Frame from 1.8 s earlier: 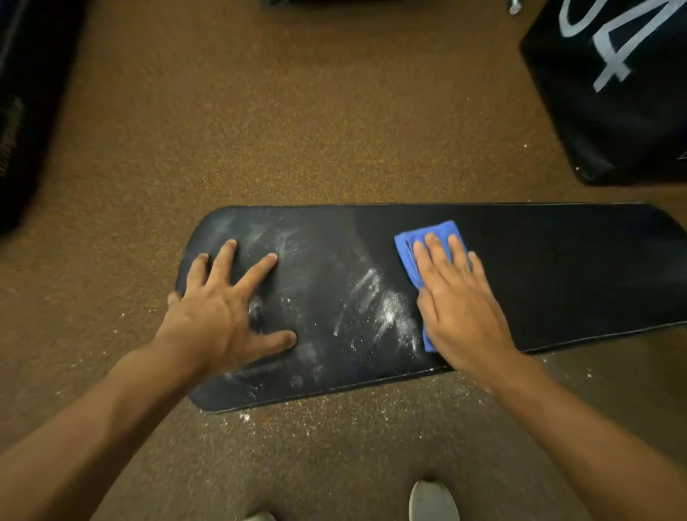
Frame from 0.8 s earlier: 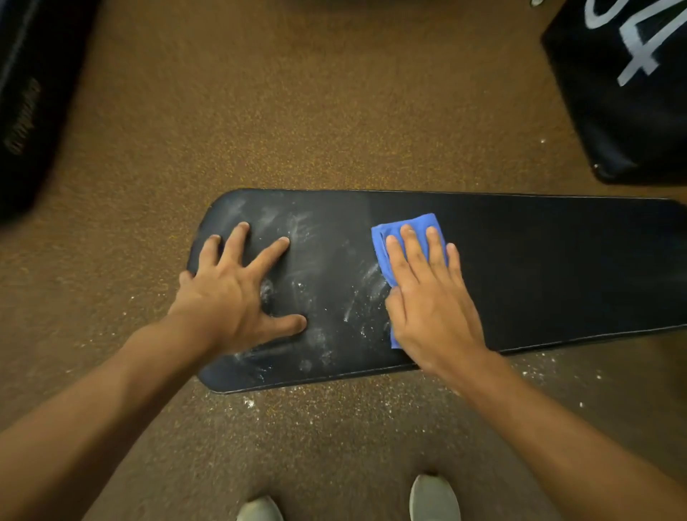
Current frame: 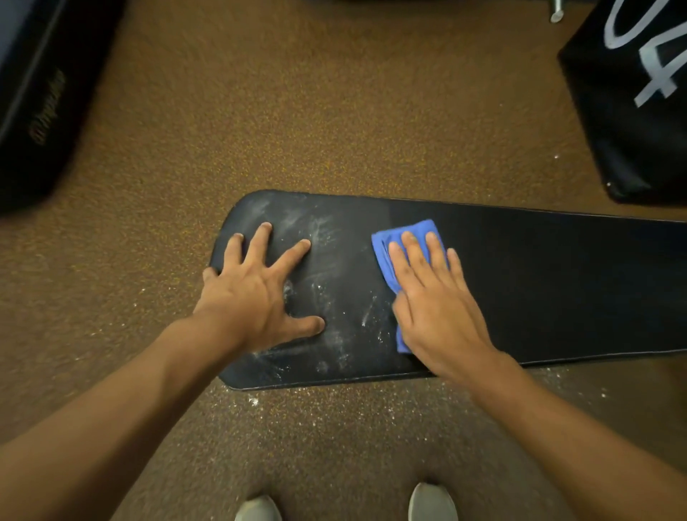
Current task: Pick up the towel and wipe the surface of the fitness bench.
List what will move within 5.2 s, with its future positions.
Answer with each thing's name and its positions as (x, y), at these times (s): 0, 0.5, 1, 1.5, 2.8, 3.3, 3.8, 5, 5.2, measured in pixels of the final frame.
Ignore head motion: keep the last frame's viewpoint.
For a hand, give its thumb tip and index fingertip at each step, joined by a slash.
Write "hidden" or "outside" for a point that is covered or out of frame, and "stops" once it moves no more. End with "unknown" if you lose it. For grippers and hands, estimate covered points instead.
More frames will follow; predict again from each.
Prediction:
blue towel: (414, 280) (396, 275) (378, 273) (376, 281) (388, 217) (379, 221) (377, 224) (372, 234) (354, 239)
right hand: (406, 292)/(400, 246) (384, 286)/(384, 239) (366, 285)/(365, 238) (363, 299)/(361, 249) (374, 223)/(380, 184) (366, 233)/(365, 194) (366, 236)/(362, 196) (363, 241)/(356, 201) (346, 254)/(338, 211)

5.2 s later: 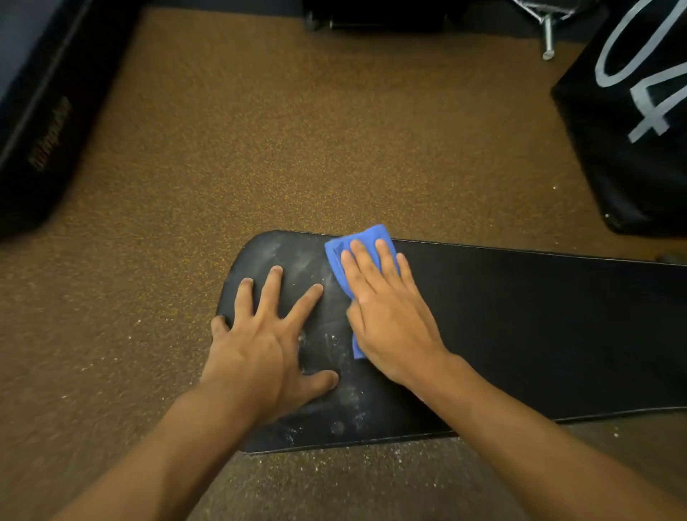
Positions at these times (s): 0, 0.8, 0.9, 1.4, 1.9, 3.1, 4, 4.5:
blue towel: (369, 286) (350, 264) (350, 272) (347, 284) (341, 297) (298, 257) (291, 261) (304, 295)
left hand: (343, 377)/(320, 278) (316, 402)/(293, 299) (316, 403)/(294, 298) (315, 402)/(293, 300) (315, 401)/(291, 300) (317, 399)/(292, 300) (315, 399)/(276, 300) (266, 332)/(238, 269)
right hand: (361, 302)/(352, 255) (341, 271)/(336, 228) (342, 288)/(333, 245) (339, 300)/(329, 255) (335, 317)/(320, 270) (288, 268)/(277, 227) (282, 278)/(264, 243) (293, 319)/(278, 276)

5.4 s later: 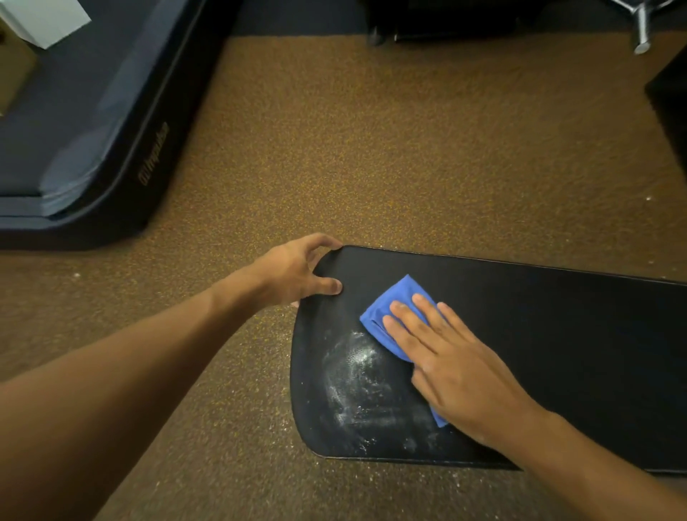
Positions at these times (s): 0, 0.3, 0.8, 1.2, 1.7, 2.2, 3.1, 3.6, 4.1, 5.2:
blue towel: (421, 344) (408, 337) (369, 341) (355, 317) (337, 314) (328, 304) (325, 329) (325, 374) (327, 376) (336, 410)
left hand: (342, 288)/(344, 249) (329, 261)/(342, 252) (320, 243)/(341, 250) (331, 238)/(340, 248) (336, 231)/(337, 249) (338, 233)/(331, 250) (341, 242)/(335, 259) (340, 246)/(333, 260) (337, 260)/(339, 247) (349, 326)/(347, 270)
right hand: (417, 363)/(393, 318) (404, 357)/(386, 311) (361, 363)/(345, 317) (347, 338)/(332, 297) (331, 333)/(314, 298) (320, 315)/(310, 287) (306, 348)/(297, 320) (310, 398)/(291, 365) (326, 397)/(299, 365) (324, 443)/(302, 391)

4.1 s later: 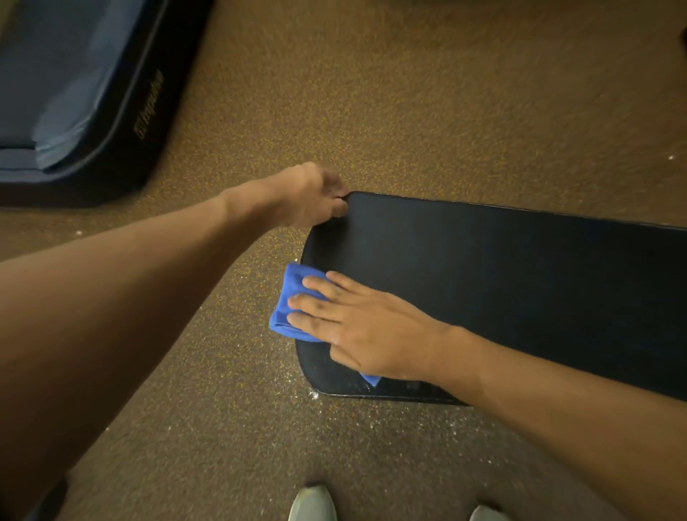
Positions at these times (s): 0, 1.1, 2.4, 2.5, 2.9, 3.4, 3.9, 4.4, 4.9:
blue towel: (333, 320) (341, 353) (371, 355) (386, 374) (407, 364) (414, 334) (437, 334) (457, 359) (467, 339)
left hand: (344, 204)/(346, 193) (355, 269)/(354, 215) (356, 282)/(355, 234) (358, 286)/(357, 235) (352, 280)/(359, 230) (360, 286)/(362, 234) (359, 287)/(362, 235) (361, 286)/(374, 241) (355, 282)/(359, 231)
right hand: (332, 338)/(305, 311) (330, 382)/(308, 335) (374, 389)/(344, 342) (398, 401)/(359, 358) (414, 392)/(378, 348) (417, 355)/(390, 313) (437, 359)/(414, 309) (462, 384)/(433, 335) (473, 357)/(441, 313)

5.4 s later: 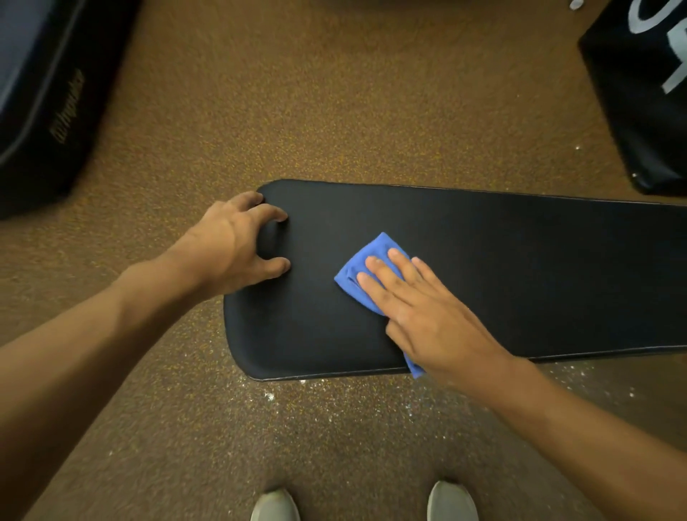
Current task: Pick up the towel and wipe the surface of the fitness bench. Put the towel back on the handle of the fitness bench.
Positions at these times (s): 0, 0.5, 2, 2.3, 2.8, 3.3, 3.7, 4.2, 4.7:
blue towel: (393, 299) (394, 299) (312, 343) (341, 349) (390, 335) hidden hidden outside outside
left hand: (291, 267)/(285, 216) (292, 267)/(284, 217) (292, 267)/(282, 218) (282, 244)/(291, 210) (322, 265)/(364, 228) unknown
right hand: (398, 314)/(370, 276) (396, 318)/(371, 279) (308, 365)/(279, 333) (347, 371)/(320, 351) (392, 324)/(381, 323) unknown

